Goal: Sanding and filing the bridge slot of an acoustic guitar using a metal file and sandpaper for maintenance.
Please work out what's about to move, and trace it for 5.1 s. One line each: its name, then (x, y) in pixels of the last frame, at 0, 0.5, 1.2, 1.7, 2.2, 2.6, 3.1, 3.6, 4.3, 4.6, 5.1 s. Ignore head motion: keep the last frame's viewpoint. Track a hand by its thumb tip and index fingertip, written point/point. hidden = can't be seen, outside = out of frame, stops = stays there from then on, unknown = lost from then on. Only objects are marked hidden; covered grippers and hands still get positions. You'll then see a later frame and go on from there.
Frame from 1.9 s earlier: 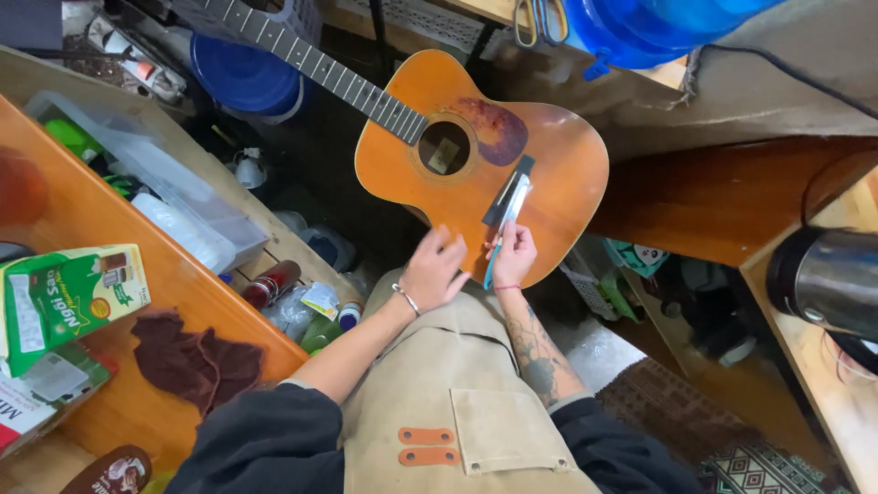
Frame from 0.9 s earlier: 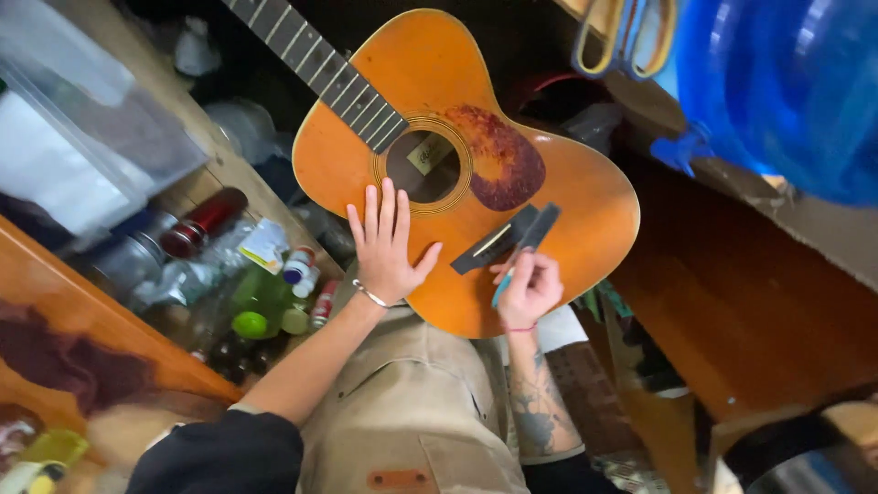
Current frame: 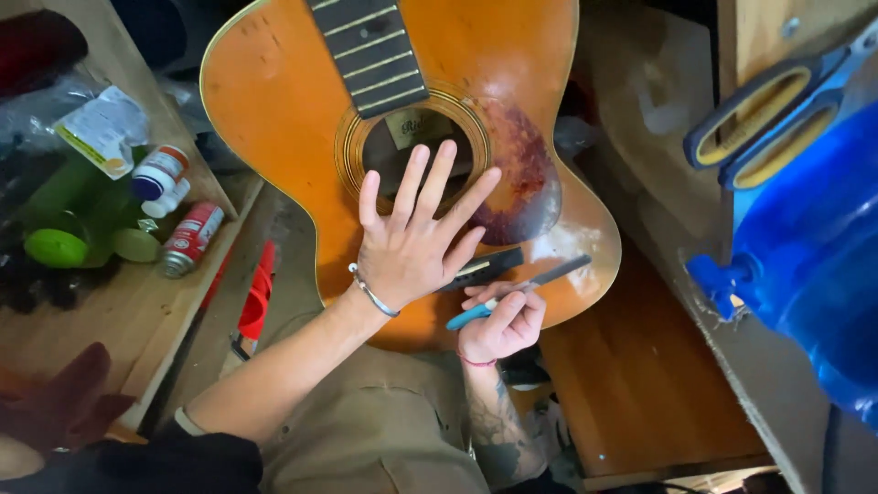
acoustic guitar: (425, 178) (419, 174) (419, 172) (419, 171) (422, 173) (432, 173) (432, 173) (431, 173) (442, 169) (431, 167) (420, 164)
metal file with blue handle: (521, 290) (518, 292) (520, 290) (520, 290) (516, 288) (501, 279) (501, 279) (500, 281) (501, 279) (490, 269) (576, 257)
left hand: (481, 227)/(501, 176) (496, 187)/(478, 115) (475, 160)/(463, 112) (472, 164)/(463, 104) (477, 165)/(438, 94) (534, 82)/outside (426, 109)/(457, 103) (449, 149)/(460, 102) (497, 174)/(513, 95) (526, 211)/(523, 103) (534, 221)/(532, 120)
right hand: (522, 296)/(506, 294) (518, 298)/(506, 296) (519, 296)/(508, 292) (519, 296)/(507, 293) (516, 292)/(504, 290) (506, 286)/(490, 287) (504, 288)/(491, 284) (503, 289)/(490, 284) (505, 290)/(492, 283) (495, 272)/(483, 268) (579, 264)/(577, 255)

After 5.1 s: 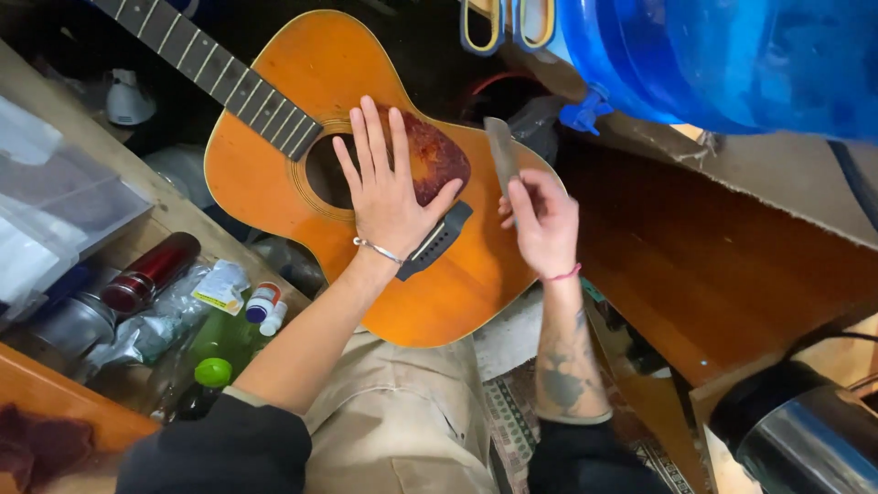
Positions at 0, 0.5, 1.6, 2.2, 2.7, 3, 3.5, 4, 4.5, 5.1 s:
metal file with blue handle: (510, 181) (466, 116) (407, 96) (407, 99) (408, 101) (410, 99) (436, 126) (414, 161) (415, 162) (426, 159)
left hand: (462, 174)/(396, 108) (467, 195)/(411, 137) (469, 189)/(421, 141) (466, 187)/(421, 141) (462, 185)/(420, 140) (456, 175)/(412, 133) (440, 183)/(413, 141) (390, 199)/(381, 179) (396, 198)/(383, 186) (394, 206)/(383, 186)
right hand: (516, 185)/(511, 180) (469, 116)/(461, 98) (396, 92)/(421, 74) (399, 92)/(423, 78) (399, 96)/(428, 80) (405, 88)/(432, 81) (425, 138)/(443, 122) (420, 160)/(412, 155) (420, 161)/(411, 155) (422, 168)/(420, 161)

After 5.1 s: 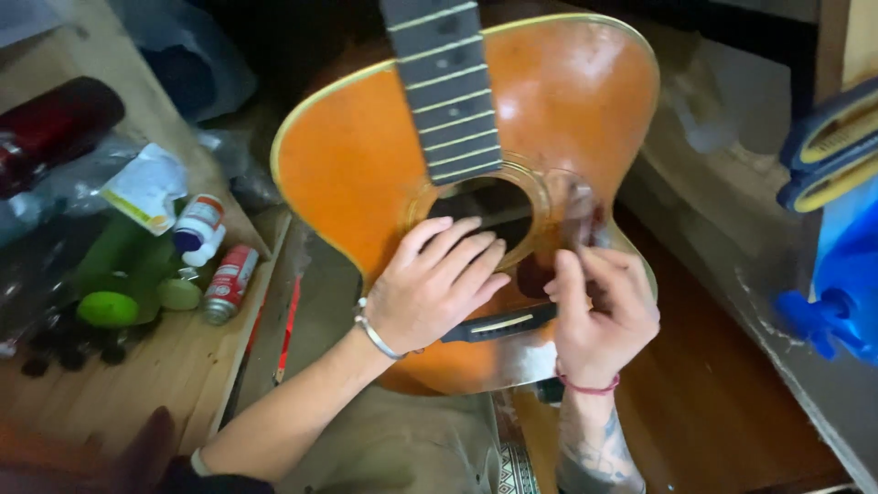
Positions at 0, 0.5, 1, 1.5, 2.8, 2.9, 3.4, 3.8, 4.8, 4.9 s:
acoustic guitar: (473, 217) (478, 223) (481, 227) (478, 225) (492, 262) stops
metal file with blue handle: (583, 244) (593, 264) (589, 266) (590, 264) (516, 349) (516, 351) (516, 355) stops
cream guitar saddle strip: (501, 322) (501, 322) (501, 322) (501, 322) (501, 322) (501, 322) (503, 321) (488, 330) (476, 430) (475, 472)
left hand: (508, 273)/(507, 242) (439, 274)/(412, 196) (389, 231)/(337, 169) (398, 335)/(405, 307) (454, 345)/(489, 343) (475, 341)/(483, 336) (479, 327)/(476, 330) (461, 341)/(462, 337) (448, 459)/(475, 428) outside/(477, 467)
right hand: (570, 249)/(575, 243) (597, 262)/(591, 246) (594, 265)/(584, 248) (597, 261)/(591, 245) (528, 343)/(523, 332) (527, 343)/(521, 334) (528, 349)/(522, 339) stops

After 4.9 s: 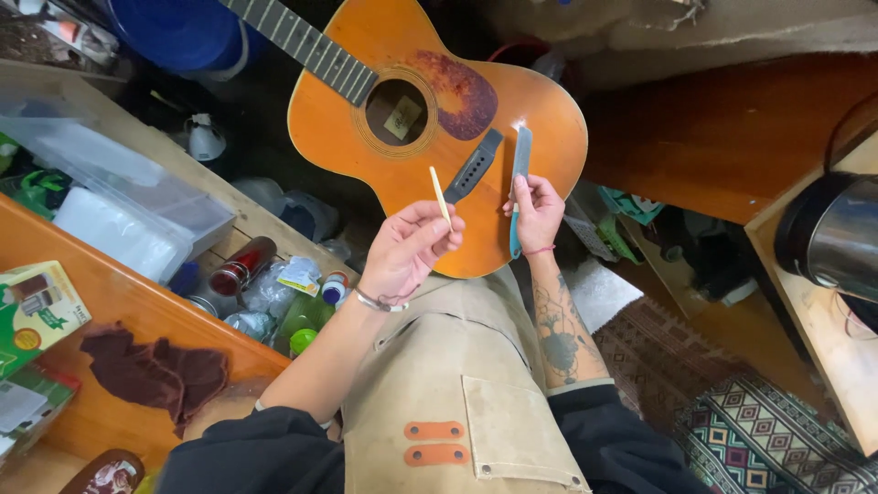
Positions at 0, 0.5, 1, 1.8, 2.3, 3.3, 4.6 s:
metal file with blue handle: (519, 189) (519, 195) (519, 194) (516, 195) (510, 201) (506, 197) (513, 162)
cream guitar saddle strip: (440, 198) (450, 237) (444, 251) (437, 241) (435, 204) (410, 194) (385, 72)
left hand: (442, 225)/(452, 205) (448, 275)/(463, 256) (437, 289)/(436, 263) (424, 282)/(432, 261) (434, 224)/(428, 211) (410, 216)/(405, 199) (388, 88)/(391, 68)
right hand: (519, 177)/(515, 177) (520, 177)/(518, 177) (520, 174)/(517, 174) (518, 175)/(516, 175) (517, 181)/(515, 184) (519, 179)/(523, 181) (470, 132)/(471, 146)

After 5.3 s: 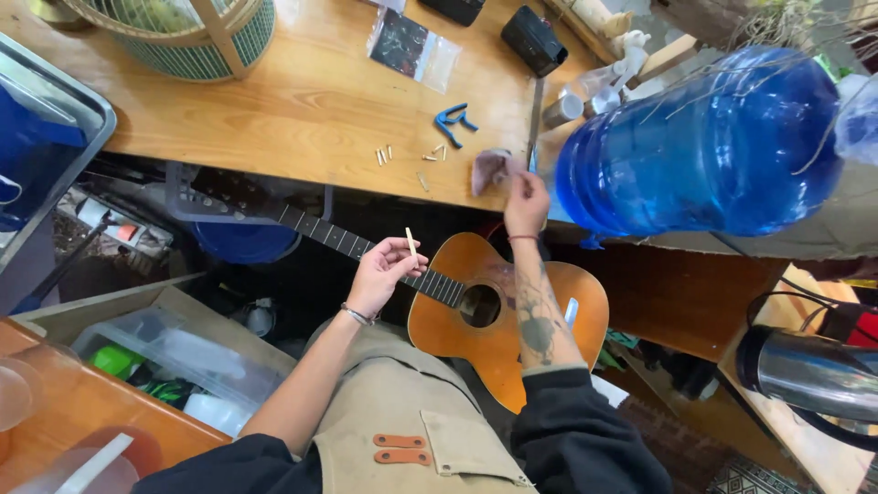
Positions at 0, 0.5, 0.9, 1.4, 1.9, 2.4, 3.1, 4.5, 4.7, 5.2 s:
cream guitar saddle strip: (412, 247) (482, 256) (527, 331) (515, 334) (532, 365) (529, 351) (478, 309) hidden hidden hidden
gray sandpaper piece: (491, 170) (551, 272) (540, 362) (525, 365) (529, 349) (526, 344) (512, 326) (550, 337) (556, 345) (632, 376)
left hand: (417, 260)/(417, 242) (490, 270)/(499, 269) (540, 355)/(544, 357) (526, 359)/(532, 354) (543, 392)/(546, 394) (535, 384)/(538, 386) (516, 359)/(521, 350) (345, 301)/(347, 300) (349, 304)/(355, 300) (382, 323)/(380, 318)
right hand: (516, 175)/(518, 171) (591, 280)/(573, 282) (616, 360)/(570, 334) (547, 369)/(545, 367) (560, 375)/(564, 359) (549, 376)/(542, 372) (529, 350)/(527, 345) (580, 328)/(579, 328) (586, 339)/(586, 338) (666, 358)/(664, 355)

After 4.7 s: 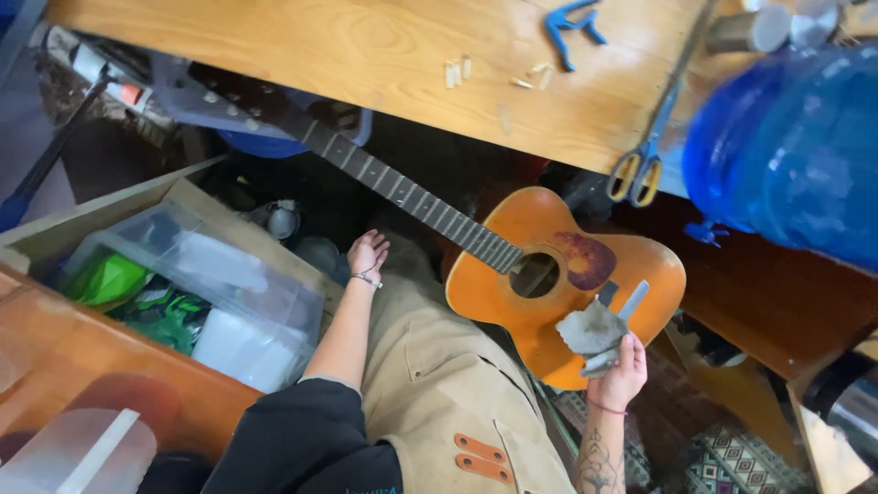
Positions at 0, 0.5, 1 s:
gray sandpaper piece: (593, 333) (668, 378) (660, 383)
left hand: (369, 234)/(377, 229) (403, 260)/(402, 253) (458, 312)/(457, 309)
right hand: (630, 338)/(629, 335) (713, 371)/(711, 365) (675, 371)/(673, 364)

